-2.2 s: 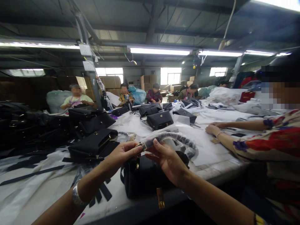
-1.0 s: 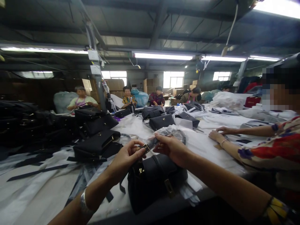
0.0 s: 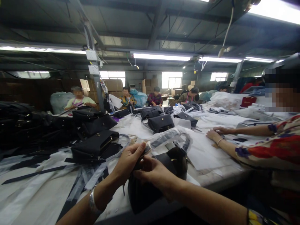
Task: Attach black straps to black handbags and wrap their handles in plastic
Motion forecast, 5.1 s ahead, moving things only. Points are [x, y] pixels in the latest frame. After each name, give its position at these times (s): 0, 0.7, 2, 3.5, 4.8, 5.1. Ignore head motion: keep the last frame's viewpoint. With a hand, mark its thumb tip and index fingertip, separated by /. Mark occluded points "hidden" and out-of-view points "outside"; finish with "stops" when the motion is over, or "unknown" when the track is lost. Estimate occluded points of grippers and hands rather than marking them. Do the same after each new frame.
black handbag with plastic-wrapped strap: [157, 180] [157, 178] [155, 164] [154, 165] [151, 165] [149, 169]
left hand: [127, 146]/[131, 156] [128, 156]/[132, 149] [111, 178]/[114, 177] [111, 178]/[113, 174] [110, 183]/[112, 177] [103, 195]/[105, 194]
right hand: [115, 175]/[115, 166] [116, 172]/[116, 170] [117, 183]/[116, 178] [116, 181]/[117, 178] [120, 178]/[119, 178] [104, 189]/[94, 187]

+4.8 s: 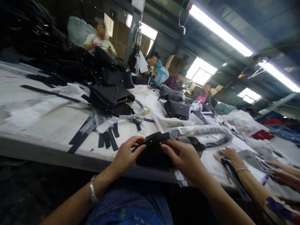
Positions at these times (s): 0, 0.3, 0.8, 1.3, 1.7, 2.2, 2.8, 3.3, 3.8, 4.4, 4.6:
black handbag with plastic-wrapped strap: [166, 152] [166, 155] [161, 148] [167, 157] [166, 157] [160, 139] [148, 137] [150, 138] stops
small clear plastic sleeve: hidden hidden hidden hidden hidden [129, 125] [117, 122] [114, 127] [139, 140] [140, 150] [140, 152]
left hand: [127, 148]/[128, 143] [118, 154]/[117, 153] [118, 145]/[121, 140] [162, 128]/[157, 135] [148, 127]/[145, 132] [161, 132]/[157, 132] [99, 125]/[99, 122] [95, 128]/[92, 130] [111, 144]/[108, 144] [114, 130]/[114, 137] [121, 143]/[118, 143]
right hand: [146, 151]/[141, 149] [136, 154]/[125, 146] [147, 144]/[149, 153] [189, 120]/[180, 120] [203, 113]/[199, 116] [173, 88]/[164, 92] [147, 145]/[145, 134] [151, 156]/[148, 148] [121, 147]/[117, 141] [117, 155]/[113, 155] [126, 165]/[123, 162]

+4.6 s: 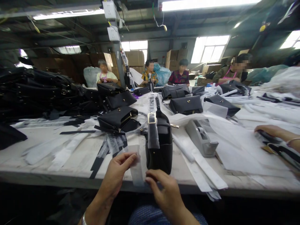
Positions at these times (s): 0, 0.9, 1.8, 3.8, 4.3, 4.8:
black handbag with plastic-wrapped strap: [159, 142] [158, 140] [158, 141] hidden hidden [157, 133]
small clear plastic sleeve: [136, 166] [134, 209] [135, 205] hidden hidden [148, 151]
left hand: [119, 158]/[119, 158] [119, 202]/[123, 205] [121, 211]/[123, 211] unknown
right hand: [130, 180]/[127, 178] [137, 174]/[136, 177] [135, 175]/[136, 177] unknown

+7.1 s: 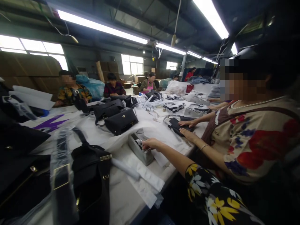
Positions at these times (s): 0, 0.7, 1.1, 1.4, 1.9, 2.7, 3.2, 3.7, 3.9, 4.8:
black handbag with plastic-wrapped strap: hidden hidden hidden [87, 181] [82, 178] [77, 177] [71, 179] [69, 183] [68, 184] [54, 171]
piece of clear tape: hidden [145, 148] [146, 155] [90, 222] outside outside outside hidden hidden hidden
right hand: [122, 145]/[124, 150] [129, 151]/[131, 155] [129, 163]/[132, 165] outside outside outside outside outside outside outside/[8, 109]

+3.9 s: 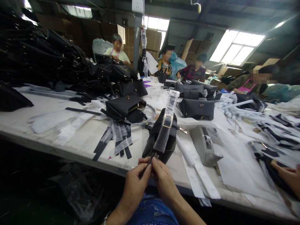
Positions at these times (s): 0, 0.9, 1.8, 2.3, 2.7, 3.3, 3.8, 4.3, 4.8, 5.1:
black handbag with plastic-wrapped strap: [162, 136] [174, 123] [162, 140] [168, 142] [170, 143] [173, 147] [172, 148] [172, 148] [174, 148] [178, 147]
small clear plastic sleeve: hidden hidden [122, 144] [126, 139] [125, 137] [128, 162] [134, 183] [136, 191] [153, 183] [164, 187]
left hand: [136, 169]/[137, 177] [116, 142]/[109, 128] [137, 172]/[140, 180] [116, 138]/[113, 137] [115, 140]/[113, 137] [117, 155]/[116, 155] [117, 186]/[110, 184] [122, 184]/[119, 181] [145, 165]/[145, 167] [150, 160]/[148, 161]
right hand: [135, 159]/[125, 163] [189, 44]/[179, 63] [139, 170]/[136, 177] [146, 161]/[139, 170] [144, 175]/[137, 167] [143, 180]/[138, 175] [144, 169]/[143, 165] [139, 170]/[138, 166] [147, 170]/[142, 174] [151, 167]/[146, 175]

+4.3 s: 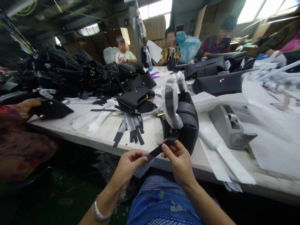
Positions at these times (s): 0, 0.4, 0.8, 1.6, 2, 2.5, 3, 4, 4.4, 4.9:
black handbag with plastic-wrapped strap: [181, 124] [183, 123] [189, 122] [171, 119] [175, 119] [182, 119] [185, 120] [186, 123] [186, 131] hidden
small clear plastic sleeve: [143, 166] [159, 158] [172, 162] [158, 142] [162, 148] [172, 148] [177, 142] [175, 146] [172, 150] hidden
left hand: [131, 161]/[129, 160] [151, 143]/[152, 146] [157, 139]/[157, 141] [150, 150]/[151, 149] [150, 146]/[152, 147] [151, 149]/[154, 144] [150, 154]/[157, 147] [152, 149]/[151, 148] [153, 152]/[149, 149] unknown
right hand: [145, 149]/[145, 146] [154, 149]/[152, 154] [158, 145]/[156, 155] [154, 144]/[156, 146] [153, 142]/[156, 148] [156, 139]/[158, 153] [159, 136]/[156, 150] [161, 140]/[158, 152] [226, 123]/[227, 129] [250, 121]/[239, 125]

